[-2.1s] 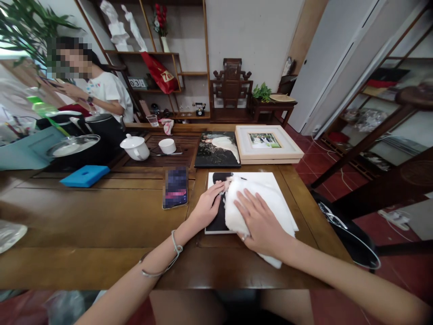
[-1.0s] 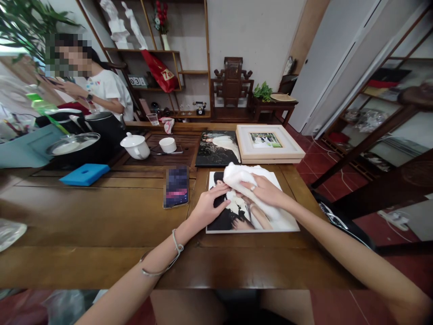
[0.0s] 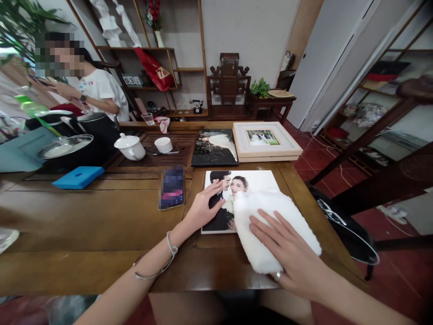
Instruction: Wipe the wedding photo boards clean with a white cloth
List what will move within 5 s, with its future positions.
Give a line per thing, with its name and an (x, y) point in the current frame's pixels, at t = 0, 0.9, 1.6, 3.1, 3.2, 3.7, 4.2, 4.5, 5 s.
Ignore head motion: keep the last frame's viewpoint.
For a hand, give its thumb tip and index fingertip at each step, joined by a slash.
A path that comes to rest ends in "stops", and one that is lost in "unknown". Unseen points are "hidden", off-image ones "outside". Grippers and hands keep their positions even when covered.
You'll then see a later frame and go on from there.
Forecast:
white cloth: (275, 229) (270, 230) (264, 225) (244, 238) (249, 236) (239, 231) (262, 195) (229, 177) (265, 180)
left hand: (225, 200)/(228, 187) (225, 199)/(228, 186) (223, 199)/(226, 185) (214, 193)/(226, 186) stops
right hand: (276, 259)/(248, 225) (286, 259)/(247, 228) (276, 255)/(238, 222) (226, 264)/(217, 225) (234, 267)/(223, 228) (219, 254)/(215, 223) (253, 190)/(246, 190) (216, 172)/(219, 178) (259, 195)/(246, 178)

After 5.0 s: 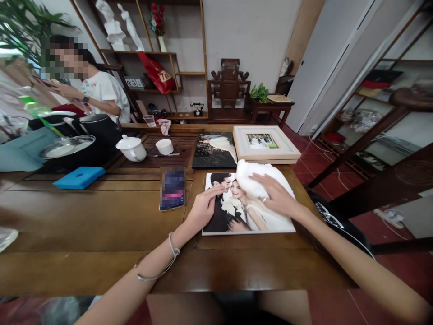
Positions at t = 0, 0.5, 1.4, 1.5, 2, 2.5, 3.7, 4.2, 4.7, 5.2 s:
white cloth: (265, 182) (259, 203) (258, 193) (258, 186) (261, 218) (272, 186) (281, 225) (258, 214) (265, 207) (259, 240)
right hand: (259, 197)/(247, 181) (260, 224)/(237, 201) (252, 208)/(237, 184) (251, 203)/(236, 179) (268, 245)/(233, 215) (270, 201)/(249, 181) (284, 246)/(254, 214) (239, 235)/(232, 202) (246, 220)/(241, 194) (257, 277)/(230, 239)

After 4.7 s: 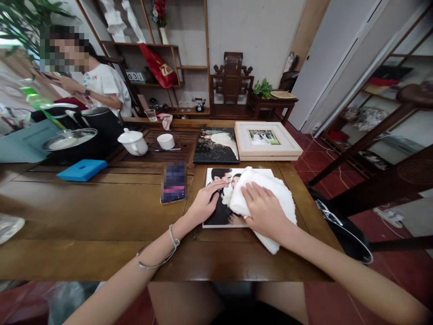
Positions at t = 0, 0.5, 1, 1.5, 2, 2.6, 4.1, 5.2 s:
white cloth: (264, 202) (257, 233) (267, 190) (235, 175) (254, 185) (254, 178) (263, 186) (255, 198)
right hand: (245, 215)/(241, 189) (254, 268)/(229, 232) (259, 194)/(249, 184) (230, 178)/(227, 182) (249, 207)/(232, 186) (247, 195)/(234, 173) (261, 201)/(243, 179) (252, 222)/(231, 194)

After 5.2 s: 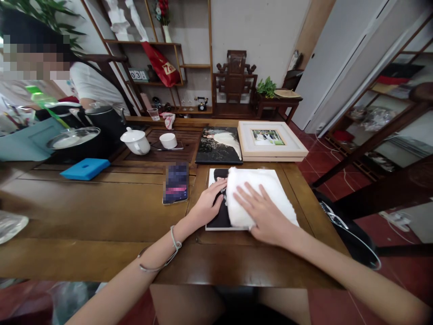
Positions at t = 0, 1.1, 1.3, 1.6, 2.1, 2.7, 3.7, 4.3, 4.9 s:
white cloth: (260, 200) (274, 224) (279, 197) (245, 199) (275, 201) (241, 175) (251, 226) (276, 187) (278, 183)
left hand: (222, 195)/(232, 183) (222, 195)/(231, 184) (223, 195)/(232, 184) (218, 188)/(226, 179) (226, 196)/(233, 189) (226, 195)/(232, 191) (215, 188)/(219, 180) (224, 194)/(228, 188) (225, 194)/(230, 187)
right hand: (257, 225)/(234, 195) (284, 256)/(247, 223) (268, 213)/(253, 190) (234, 221)/(223, 194) (279, 222)/(257, 200) (238, 181)/(232, 182) (257, 256)/(227, 230) (273, 210)/(254, 185) (275, 200)/(258, 178)

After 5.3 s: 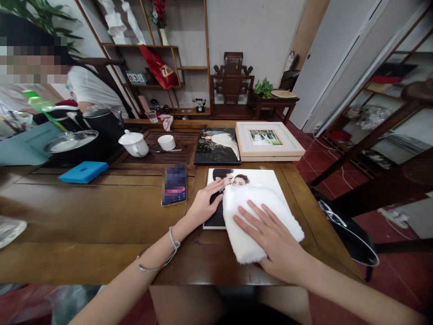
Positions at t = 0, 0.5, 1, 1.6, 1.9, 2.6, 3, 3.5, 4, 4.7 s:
white cloth: (261, 220) (274, 181) (266, 190) (272, 224) (272, 185) (270, 193) (261, 206) (270, 176) (269, 209) (269, 188)
right hand: (267, 249)/(235, 216) (269, 199)/(253, 177) (269, 211)/(247, 193) (280, 254)/(247, 223) (266, 203)/(251, 183) (269, 214)/(249, 191) (262, 233)/(239, 204) (261, 191)/(250, 172) (274, 235)/(245, 207) (259, 208)/(246, 186)

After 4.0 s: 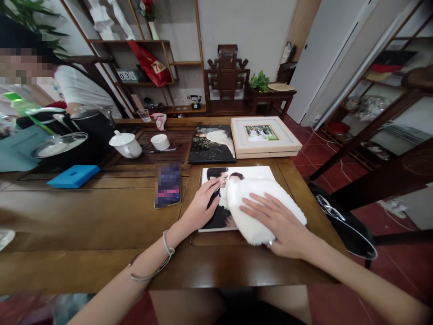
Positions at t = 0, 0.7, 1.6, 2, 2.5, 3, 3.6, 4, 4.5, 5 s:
white cloth: (265, 209) (265, 187) (262, 178) (266, 178) (266, 178) (266, 179) (262, 179) (260, 187) (264, 189) (269, 196)
right hand: (271, 235)/(240, 207) (255, 208)/(242, 185) (259, 196)/(241, 177) (259, 196)/(245, 177) (262, 198)/(245, 178) (261, 198)/(244, 178) (257, 198)/(241, 178) (257, 213)/(239, 190) (267, 209)/(243, 191) (265, 212)/(245, 194)

